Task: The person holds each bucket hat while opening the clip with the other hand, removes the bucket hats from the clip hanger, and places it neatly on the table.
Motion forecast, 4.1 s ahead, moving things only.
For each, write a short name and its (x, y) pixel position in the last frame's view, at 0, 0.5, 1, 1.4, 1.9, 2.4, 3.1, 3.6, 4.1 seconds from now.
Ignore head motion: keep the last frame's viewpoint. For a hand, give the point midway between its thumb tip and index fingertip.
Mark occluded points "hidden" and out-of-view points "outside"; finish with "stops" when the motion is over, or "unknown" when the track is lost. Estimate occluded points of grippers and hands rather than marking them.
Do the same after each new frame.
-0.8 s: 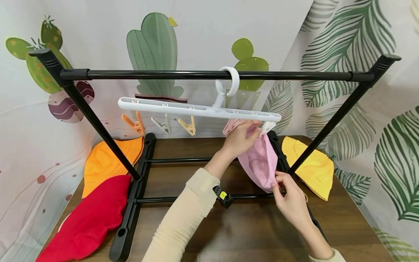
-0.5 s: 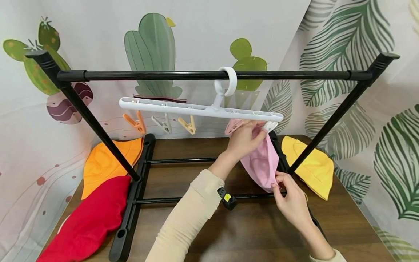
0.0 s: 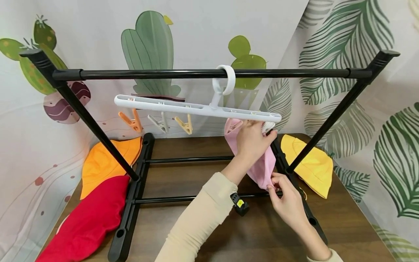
pink bucket hat: (261, 162) (263, 162) (263, 164) (264, 165) (265, 164) (264, 163) (272, 164) (286, 174) (305, 176)
white clip hanger: (208, 111) (209, 110) (207, 111) (203, 109) stops
left hand: (274, 125) (272, 125) (268, 126) (270, 132) (269, 131) (266, 131) (264, 130) (265, 131) (267, 131)
right hand: (272, 186) (269, 189) (267, 190) (269, 189) (275, 187) (283, 183) (297, 164) (313, 161) (337, 160)

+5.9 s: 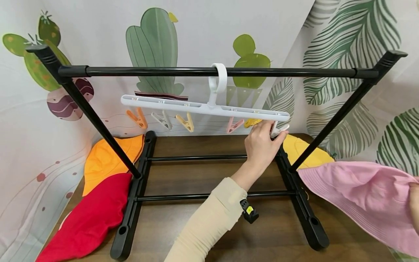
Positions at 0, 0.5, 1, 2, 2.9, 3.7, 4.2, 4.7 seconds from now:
pink bucket hat: (368, 198) (362, 200) (360, 198) (345, 204) (329, 201) stops
white clip hanger: (209, 109) (210, 109) (210, 109) (211, 109) (218, 110) stops
left hand: (284, 127) (285, 127) (286, 127) (286, 126) (274, 133) (248, 147) (228, 159) (210, 170)
right hand: (410, 181) (409, 186) (402, 182) (371, 205) (344, 213) (329, 222) (325, 223) (322, 223)

